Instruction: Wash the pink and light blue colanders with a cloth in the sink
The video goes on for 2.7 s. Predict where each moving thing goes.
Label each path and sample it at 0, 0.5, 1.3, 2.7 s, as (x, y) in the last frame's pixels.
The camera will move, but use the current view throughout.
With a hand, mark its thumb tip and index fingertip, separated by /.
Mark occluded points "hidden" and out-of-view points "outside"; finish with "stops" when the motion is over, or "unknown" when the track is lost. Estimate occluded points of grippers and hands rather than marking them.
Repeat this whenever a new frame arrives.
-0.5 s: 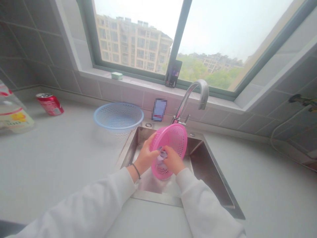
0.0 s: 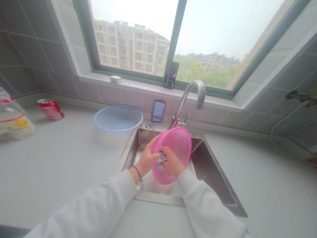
pink plastic colander: (172, 155) (176, 158) (173, 154) (181, 159)
white striped cloth: (161, 161) (174, 150) (164, 162) (182, 143)
left hand: (161, 155)/(161, 136) (164, 161)/(165, 141) (160, 157)/(161, 137) (168, 162)/(168, 139)
right hand: (162, 161)/(156, 152) (175, 151)/(174, 142) (168, 161)/(161, 155) (185, 147)/(185, 138)

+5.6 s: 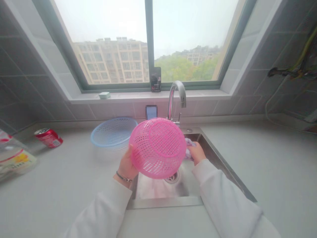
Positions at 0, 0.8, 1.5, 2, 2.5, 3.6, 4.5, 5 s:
pink plastic colander: (158, 148) (159, 158) (166, 164) (164, 169) (165, 160) (150, 146) (157, 150) (162, 154)
white striped cloth: hidden (165, 159) (181, 147) (179, 148) (191, 144) (183, 149) (158, 177) (195, 141)
left hand: (133, 142)/(144, 138) (163, 158)/(162, 153) (163, 158)/(166, 165) (162, 160)/(165, 169) (140, 151)/(150, 154) (123, 144)/(134, 135) unknown

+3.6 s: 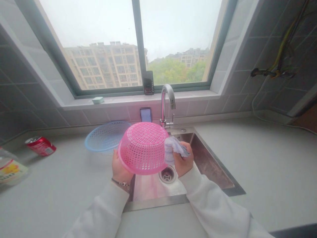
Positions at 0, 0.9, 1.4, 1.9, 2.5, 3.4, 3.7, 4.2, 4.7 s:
pink plastic colander: (145, 147) (150, 151) (154, 155) (154, 156) (152, 155) (150, 154) (152, 157) (158, 166) (156, 167)
white striped cloth: (175, 149) (150, 177) (186, 140) (173, 155) (173, 157) (171, 155) (176, 148) (176, 148) (179, 145)
right hand: (173, 148)/(177, 146) (156, 174)/(151, 176) (187, 135)/(188, 135) (172, 152)/(174, 148) (171, 154)/(173, 148) (169, 151)/(171, 147) (175, 143)/(176, 142) (175, 143)/(177, 141) (178, 141)/(180, 140)

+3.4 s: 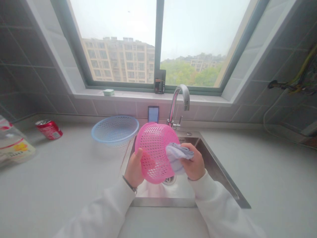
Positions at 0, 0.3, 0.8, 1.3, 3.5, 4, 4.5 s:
pink plastic colander: (157, 153) (159, 156) (164, 165) (161, 166) (164, 152) (165, 153) (169, 157)
white striped cloth: (178, 157) (183, 150) (183, 150) (186, 148) hidden hidden (199, 176)
left hand: (141, 147)/(149, 149) (142, 146)/(150, 150) (152, 153)/(151, 159) (153, 157)/(154, 160) (133, 141)/(151, 140) (133, 141)/(151, 141) (141, 146)/(155, 147)
right hand: (177, 153)/(179, 149) (183, 145)/(183, 144) (183, 145)/(184, 144) (186, 143)/(188, 143) unknown

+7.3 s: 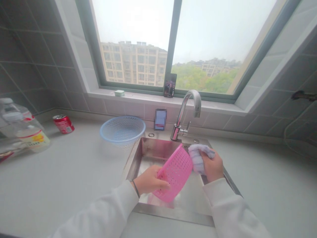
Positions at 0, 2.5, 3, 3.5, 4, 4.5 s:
pink plastic colander: (174, 175) (166, 149) (174, 150) (153, 144) (133, 138) (119, 136)
light blue plastic colander: (123, 131) (123, 131) (123, 131) (99, 109) (99, 102) (143, 131)
white striped cloth: (199, 157) (198, 168) (200, 174) (177, 159) (155, 145) (195, 160)
left hand: (170, 190)/(168, 186) (159, 180)/(161, 181) (137, 147)/(135, 133) (115, 139)/(119, 139) (111, 142)/(119, 141) (141, 173)/(144, 179)
right hand: (200, 150)/(201, 150) (190, 155)/(191, 155) (193, 157)/(192, 157) unknown

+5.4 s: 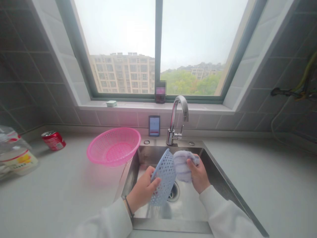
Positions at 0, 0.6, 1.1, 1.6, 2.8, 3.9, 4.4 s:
light blue plastic colander: (163, 178) (161, 179) (162, 182) (161, 186) (161, 186) (161, 182) (159, 184)
white striped cloth: (183, 166) (177, 168) (175, 171) (172, 179) (169, 186) (171, 185) (177, 176)
left hand: (160, 180)/(157, 178) (163, 182)/(163, 174) (162, 186)/(165, 177) (162, 187)/(165, 177) (164, 186)/(168, 177) (162, 183)/(166, 174) (161, 183)/(163, 175)

